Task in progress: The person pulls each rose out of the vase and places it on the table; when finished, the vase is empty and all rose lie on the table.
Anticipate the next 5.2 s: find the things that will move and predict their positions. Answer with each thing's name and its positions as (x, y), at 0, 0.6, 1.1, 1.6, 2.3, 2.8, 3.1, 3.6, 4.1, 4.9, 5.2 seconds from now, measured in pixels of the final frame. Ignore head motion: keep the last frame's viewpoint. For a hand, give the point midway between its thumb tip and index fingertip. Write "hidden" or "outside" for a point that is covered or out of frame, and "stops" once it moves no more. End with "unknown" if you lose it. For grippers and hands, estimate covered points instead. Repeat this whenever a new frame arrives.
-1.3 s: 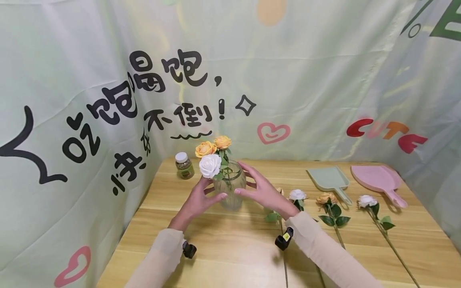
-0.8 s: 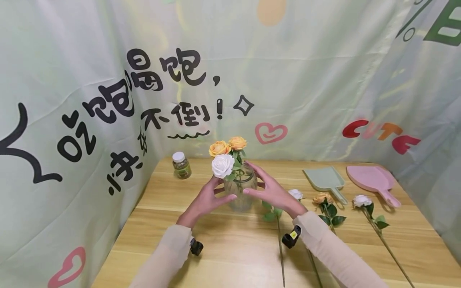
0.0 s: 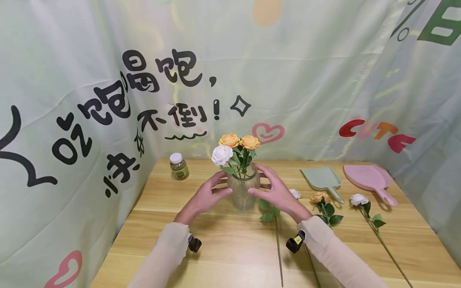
white rose: (228, 164) (227, 163) (226, 161) (203, 136) (174, 139) (206, 188) (215, 199) (219, 203) stops
left hand: (235, 181) (236, 178) (233, 167) (214, 144) (182, 145) (210, 191) (219, 201) (224, 206) (219, 200) (237, 166) (243, 164)

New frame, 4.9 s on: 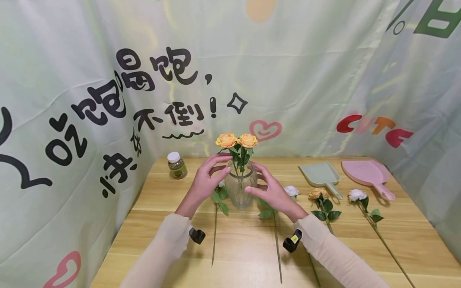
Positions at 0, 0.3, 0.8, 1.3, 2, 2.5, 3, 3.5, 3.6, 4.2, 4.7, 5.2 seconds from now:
orange rose: (231, 150) (233, 151) (230, 149) (218, 142) (191, 123) (167, 128) (178, 175) (184, 198) (186, 200) (190, 201) (188, 198) (188, 198)
left hand: (234, 164) (240, 161) (238, 158) (227, 146) (197, 124) (172, 126) (182, 173) (188, 198) (190, 201) (193, 202) (193, 190) (219, 170)

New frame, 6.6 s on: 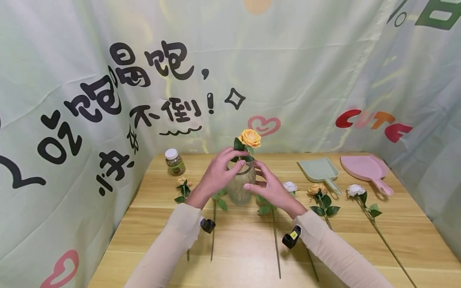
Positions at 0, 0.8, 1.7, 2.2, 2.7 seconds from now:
orange rose: (245, 152) (223, 135) (149, 113) (150, 168) (154, 196)
left hand: (252, 159) (231, 136) (161, 117) (155, 166) (159, 196)

